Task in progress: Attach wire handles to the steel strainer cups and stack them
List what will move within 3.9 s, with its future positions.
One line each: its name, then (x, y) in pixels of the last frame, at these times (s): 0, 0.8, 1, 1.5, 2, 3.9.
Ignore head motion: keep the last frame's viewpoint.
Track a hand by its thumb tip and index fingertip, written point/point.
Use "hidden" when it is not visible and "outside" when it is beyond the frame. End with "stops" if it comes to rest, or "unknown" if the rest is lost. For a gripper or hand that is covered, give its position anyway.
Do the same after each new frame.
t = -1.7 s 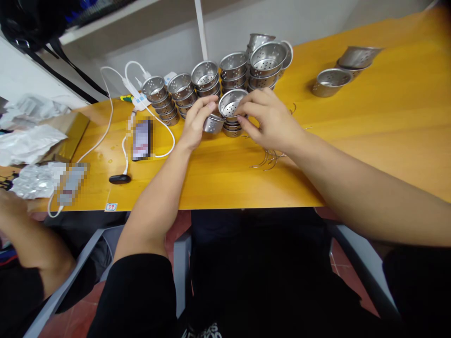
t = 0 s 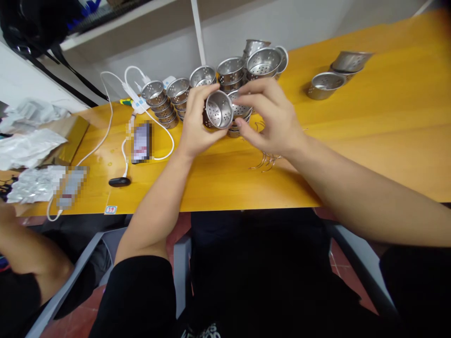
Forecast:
perforated steel strainer cup: (240, 103) (240, 103) (240, 103) (240, 103) (240, 103) (228, 116)
perforated steel strainer cup: (218, 110) (224, 110) (225, 111) (225, 112) (208, 101) (228, 103)
stack of steel strainer cups: (237, 126) (237, 126) (237, 126) (237, 126) (237, 126) (229, 130)
left hand: (232, 129)/(218, 90) (238, 127)/(232, 95) (238, 126)/(233, 94) (234, 127)/(234, 89) (220, 119)/(200, 80) unknown
right hand: (230, 131)/(223, 107) (225, 137)/(222, 120) (224, 141)/(222, 120) (227, 130)/(225, 118) (253, 107)/(262, 105) (223, 137)/(231, 77)

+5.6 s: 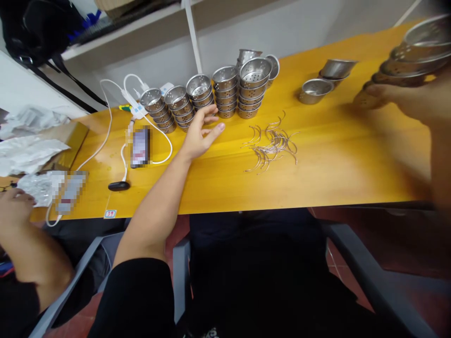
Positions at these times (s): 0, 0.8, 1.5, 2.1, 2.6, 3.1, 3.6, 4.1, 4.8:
small steel strainer cup: (273, 67) (273, 67) (279, 69) (280, 105) (242, 128) (221, 122) (221, 120) (223, 120) (224, 124)
small steel strainer cup: hidden hidden hidden (275, 116) (240, 141) (234, 140) (228, 138) stops
left hand: (219, 130)/(216, 107) (221, 127)/(216, 108) (221, 128)/(219, 114) (226, 131)/(223, 119) (231, 150)/(227, 120) (230, 139)/(222, 109) (230, 138)/(223, 105) (224, 141)/(225, 105) (227, 138)/(231, 110)

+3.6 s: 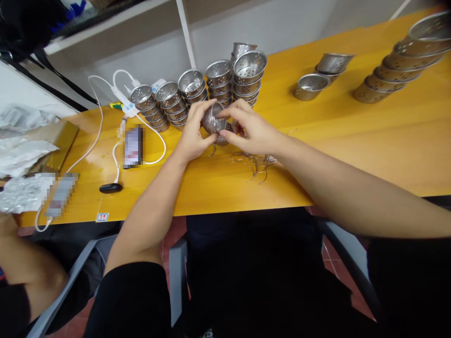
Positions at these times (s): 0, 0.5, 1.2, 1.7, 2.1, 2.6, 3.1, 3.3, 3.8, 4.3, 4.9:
small steel strainer cup: (214, 118) (216, 119) (217, 123) (210, 112) (216, 116) (235, 115) (235, 124) hidden hidden hidden (233, 120)
small steel strainer cup: (222, 139) (222, 139) (222, 139) (222, 139) (222, 139) (216, 133) (214, 121) stops
left hand: (224, 137)/(217, 102) (219, 140)/(219, 103) (221, 137)/(225, 107) (216, 136)/(205, 99) (220, 138)/(212, 107) (218, 147)/(212, 112) (222, 141)/(214, 108) (224, 144)/(219, 110) (224, 144)/(220, 109) (221, 140)/(219, 108) (224, 138)/(223, 110)
right hand: (216, 135)/(210, 123) (216, 133)/(223, 128) (217, 136)/(231, 129) (230, 148)/(239, 137) (230, 132)/(231, 119) (231, 128)/(238, 125) (226, 130)/(226, 122) (220, 142)/(215, 133) (217, 145)/(212, 131) (219, 132)/(226, 129) (221, 133)/(234, 129)

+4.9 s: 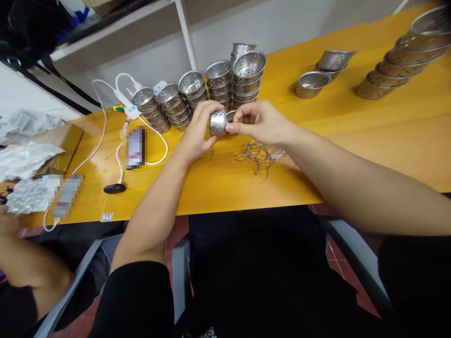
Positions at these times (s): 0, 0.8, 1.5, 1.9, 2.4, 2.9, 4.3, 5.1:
small steel strainer cup: (232, 118) (232, 118) (223, 136) (223, 137) (224, 138) (224, 137) (221, 133) hidden
small steel strainer cup: (218, 122) (210, 114) (220, 122) (220, 123) (222, 124) (222, 125) (217, 123) hidden
shallow steel strainer cup: (311, 84) (311, 84) (311, 84) (311, 84) (311, 84) hidden (230, 108) (220, 117)
left hand: (225, 138)/(223, 109) (215, 135)/(204, 103) (223, 137)/(215, 115) (223, 140)/(217, 115) (222, 141)/(217, 115) (223, 142)/(213, 111) (224, 141)/(213, 104) (224, 138)/(222, 100)
right hand: (222, 132)/(235, 128) (250, 146)/(255, 133) (225, 140)/(223, 117) (224, 132)/(226, 127) (224, 137)/(223, 130) (298, 70)/(309, 45) (223, 125)/(219, 123) (218, 141)/(217, 128)

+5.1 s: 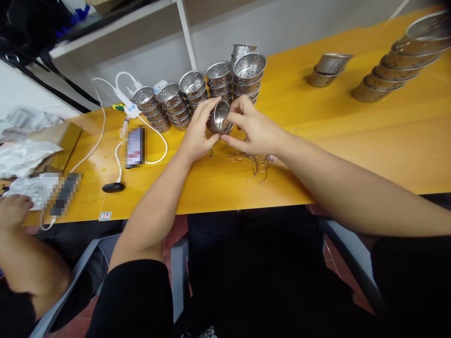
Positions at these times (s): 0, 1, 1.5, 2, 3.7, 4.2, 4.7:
shallow steel strainer cup: (220, 117) (208, 110) (220, 113) (222, 116) stops
deep steel strainer cup: (243, 50) (243, 50) (243, 50) (243, 50) (254, 50) (308, 21) (246, 67)
deep steel strainer cup: hidden hidden hidden hidden hidden (293, 39) (227, 87)
left hand: (224, 138)/(222, 100) (216, 130)/(202, 99) (220, 131)/(212, 104) (222, 131)/(215, 110) (221, 133)/(217, 117) (222, 132)/(215, 115) (228, 137)/(204, 89)
right hand: (217, 141)/(217, 129) (237, 146)/(244, 134) (229, 126)/(231, 115) (225, 125)/(222, 115) (242, 62)/(248, 63) (285, 51)/(306, 39) (230, 111)/(254, 87)

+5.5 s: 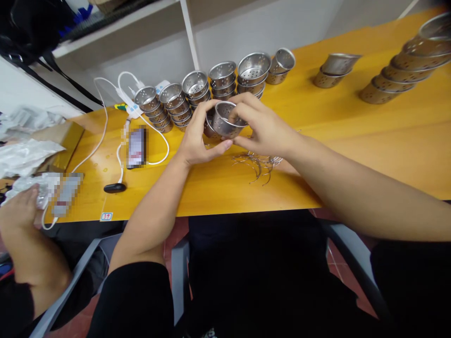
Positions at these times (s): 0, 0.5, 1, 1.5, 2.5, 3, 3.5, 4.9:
deep steel strainer cup: (227, 118) (223, 110) (222, 109) (218, 108) (221, 109) (229, 103) (226, 110) (239, 127)
deep steel strainer cup: (212, 126) (207, 121) (209, 121) (206, 120) (205, 125) (203, 129) (207, 126) (222, 120)
left hand: (230, 147)/(223, 104) (227, 134)/(214, 95) (221, 129)/(219, 96) (218, 128)/(213, 95) (220, 135)/(210, 96) (209, 127)/(205, 104) (218, 138)/(209, 101) (226, 143)/(222, 100)
right hand: (221, 145)/(219, 126) (221, 148)/(220, 121) (223, 138)/(232, 118) (224, 130)/(227, 112) (233, 132)/(223, 108) (233, 119)/(225, 114) (226, 125)/(219, 118) (217, 149)/(217, 131)

